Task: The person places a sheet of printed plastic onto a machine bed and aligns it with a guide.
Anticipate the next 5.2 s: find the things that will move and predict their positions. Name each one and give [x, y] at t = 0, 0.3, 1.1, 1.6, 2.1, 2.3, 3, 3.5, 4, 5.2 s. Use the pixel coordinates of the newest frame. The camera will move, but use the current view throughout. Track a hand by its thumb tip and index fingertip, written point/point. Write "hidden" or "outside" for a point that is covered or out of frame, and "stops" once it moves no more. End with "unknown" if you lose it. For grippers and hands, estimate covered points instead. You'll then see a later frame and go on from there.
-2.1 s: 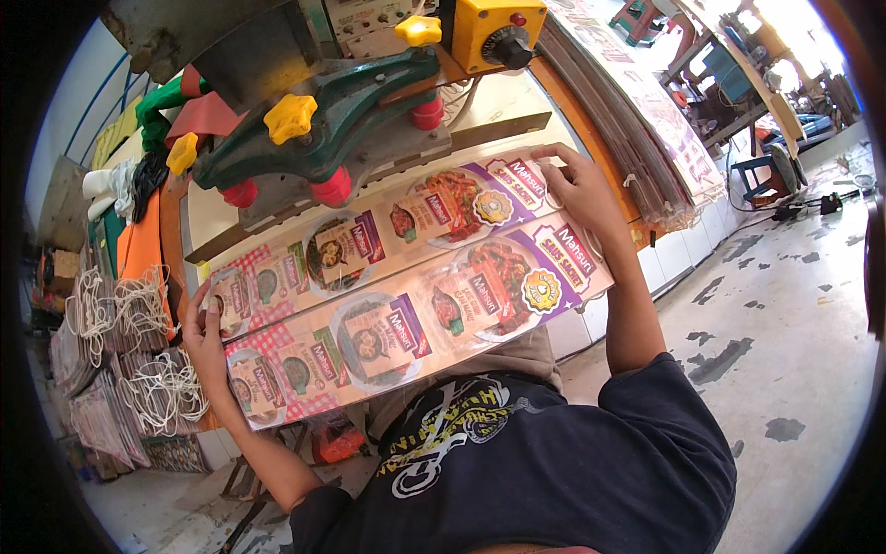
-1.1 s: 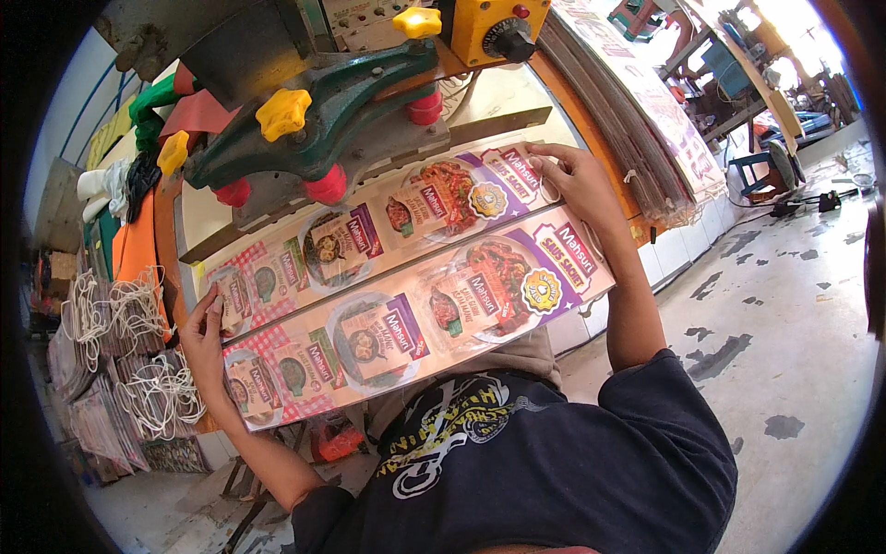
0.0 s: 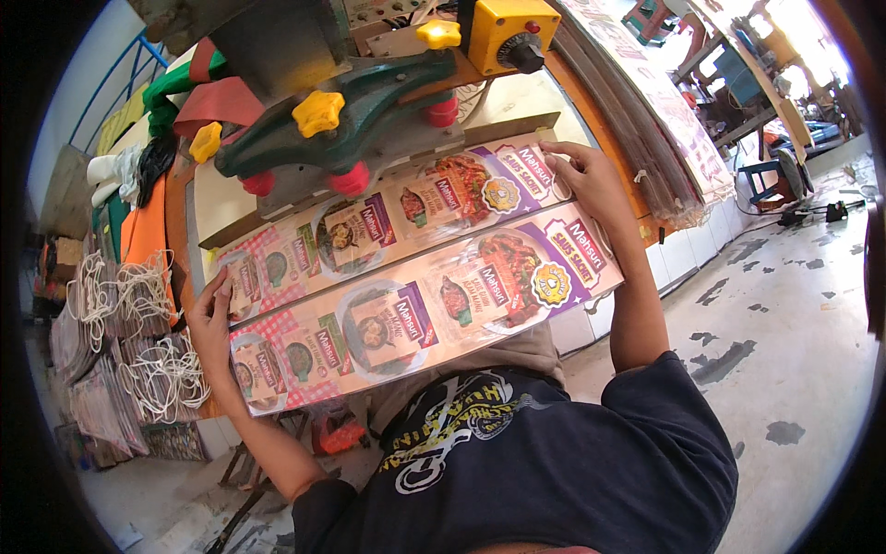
left hand: [223, 286]/[222, 270] [228, 283]/[227, 269] [230, 275]/[228, 263] [228, 275]/[227, 260] [222, 275]/[220, 262] [221, 277]/[219, 265] [224, 278]/[222, 263] [227, 278]/[226, 264] [235, 302]/[222, 272] [243, 317]/[228, 286]

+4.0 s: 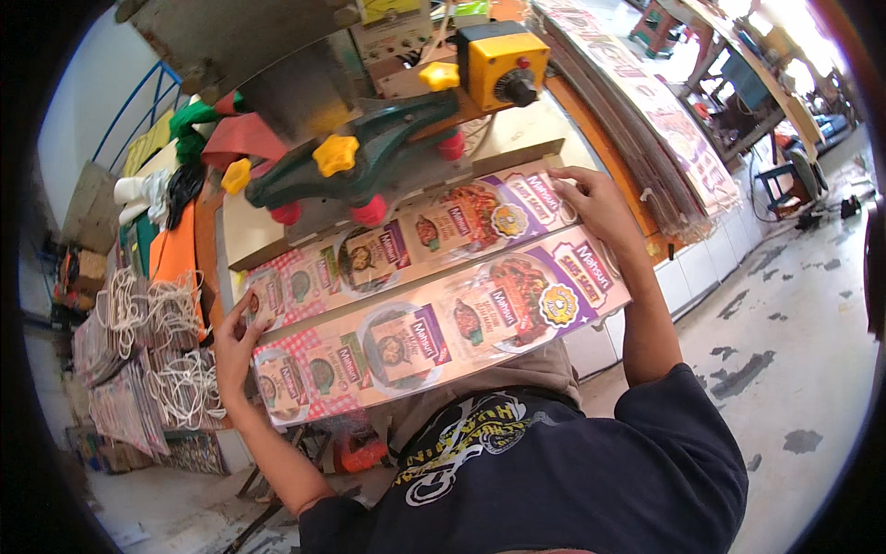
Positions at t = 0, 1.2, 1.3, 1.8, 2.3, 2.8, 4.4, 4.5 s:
printed Mahsuri plastic hanger sheet: [407, 241] [404, 242] [403, 240] [403, 240] [394, 248] [391, 250] [406, 243] [407, 240]
left hand: [261, 321]/[250, 293] [269, 336]/[255, 306] [267, 334]/[253, 304] [269, 335]/[253, 304] [272, 334]/[258, 307] [277, 334]/[261, 306] [269, 338]/[252, 308] [269, 337]/[252, 306]

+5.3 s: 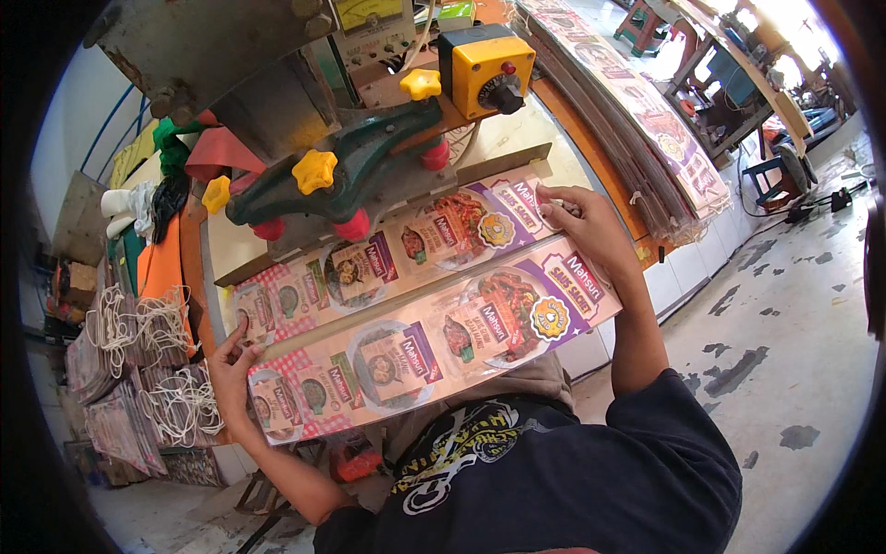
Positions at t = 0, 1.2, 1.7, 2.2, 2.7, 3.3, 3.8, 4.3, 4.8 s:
printed Mahsuri plastic hanger sheet: [395, 253] [376, 259] [385, 258] stops

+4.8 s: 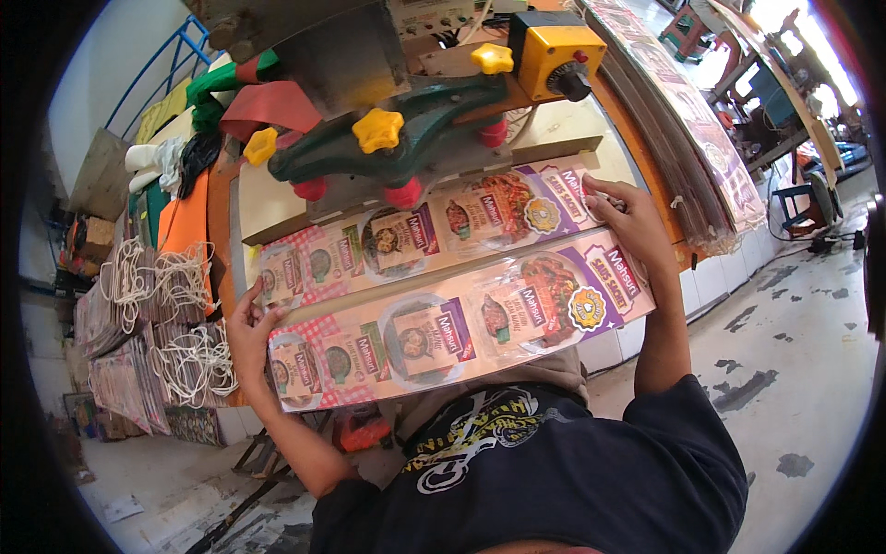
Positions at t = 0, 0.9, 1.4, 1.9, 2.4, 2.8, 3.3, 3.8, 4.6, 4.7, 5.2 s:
printed Mahsuri plastic hanger sheet: [429, 229] [431, 229] [430, 229] [430, 229] [431, 228] [431, 228] [429, 227] [425, 229] [419, 273] [426, 285] [553, 270]
left hand: [280, 313]/[259, 280] [280, 313]/[259, 281] [279, 316]/[258, 283] [261, 293]/[252, 270] [273, 290]/[262, 268] [272, 292]/[262, 269] [261, 287]/[245, 265] [264, 282]/[252, 263] [230, 347]/[228, 318] [233, 372]/[235, 335] [320, 364]/[325, 319]
right hand: [592, 202]/[589, 183] [592, 201]/[588, 183] [590, 202]/[588, 185] [586, 199]/[587, 171] [584, 199]/[587, 174] [584, 199]/[585, 176] [598, 191]/[592, 162] [608, 187]/[596, 154] [655, 219]/[646, 166] [674, 220]/[677, 161] [764, 165]/[769, 142]

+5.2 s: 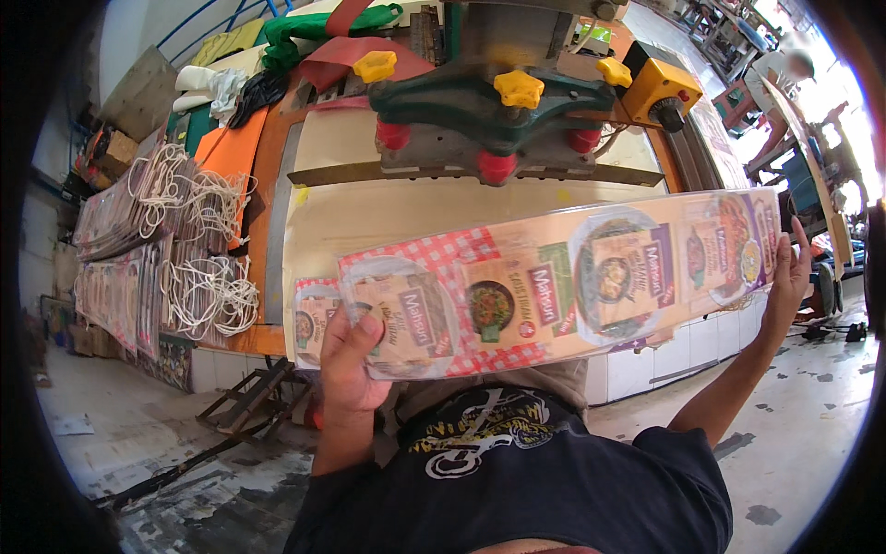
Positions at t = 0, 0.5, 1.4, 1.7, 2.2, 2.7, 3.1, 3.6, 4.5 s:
printed Mahsuri plastic hanger sheet: [609, 281] [633, 290] [679, 264] [685, 250] [640, 268] [616, 261] [612, 260] [617, 265] [579, 271]
left hand: [367, 320]/[378, 278] [457, 331]/[470, 285] [505, 322]/[520, 283] [510, 324]/[522, 284] [511, 336]/[518, 286] [426, 346]/[425, 305] [388, 348]/[384, 300] [385, 349]/[372, 293] [326, 351]/[313, 299]
right hand: [785, 238]/[793, 220] [684, 209]/[681, 171] [521, 272]/[506, 247] [516, 276]/[511, 251] [554, 201]/[550, 184] [759, 77]/[768, 82] [786, 123]/[781, 121] [651, 215]/[652, 195] [762, 141]/[767, 143]

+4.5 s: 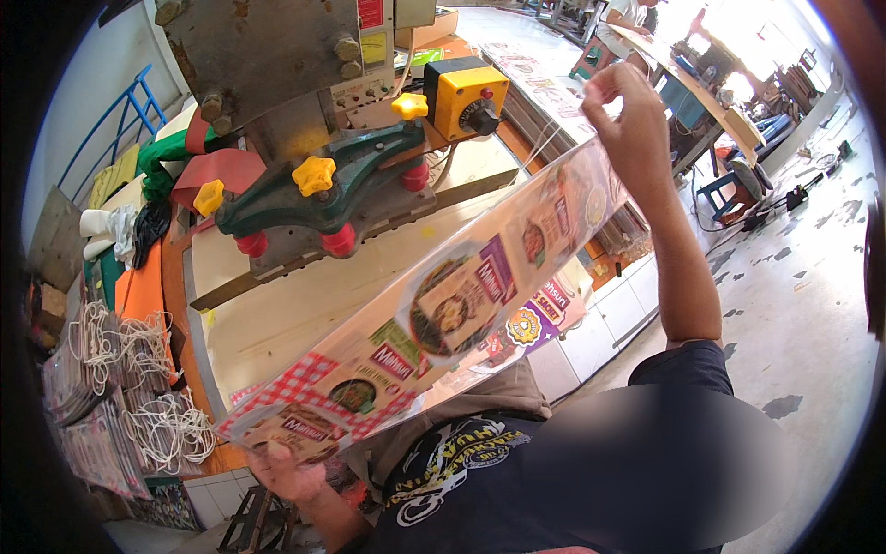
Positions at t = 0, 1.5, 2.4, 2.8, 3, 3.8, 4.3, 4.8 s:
printed Mahsuri plastic hanger sheet: [464, 295] [362, 380] [358, 331] [341, 342] [332, 344] [347, 357] [391, 383] [405, 384]
left hand: [273, 450]/[248, 409] [159, 475]/[153, 456] [166, 467]/[156, 442] [161, 463]/[152, 439] [160, 463]/[153, 440] [162, 458]/[159, 432] [181, 463]/[177, 424] [199, 458]/[196, 434]
right hand: [591, 90]/[599, 89] [582, 225]/[580, 230] [564, 116]/[568, 124] [642, 77]/[646, 84] [647, 98]/[648, 99] [644, 256]/[624, 230] [568, 217]/[535, 238] [578, 278]/[573, 284]

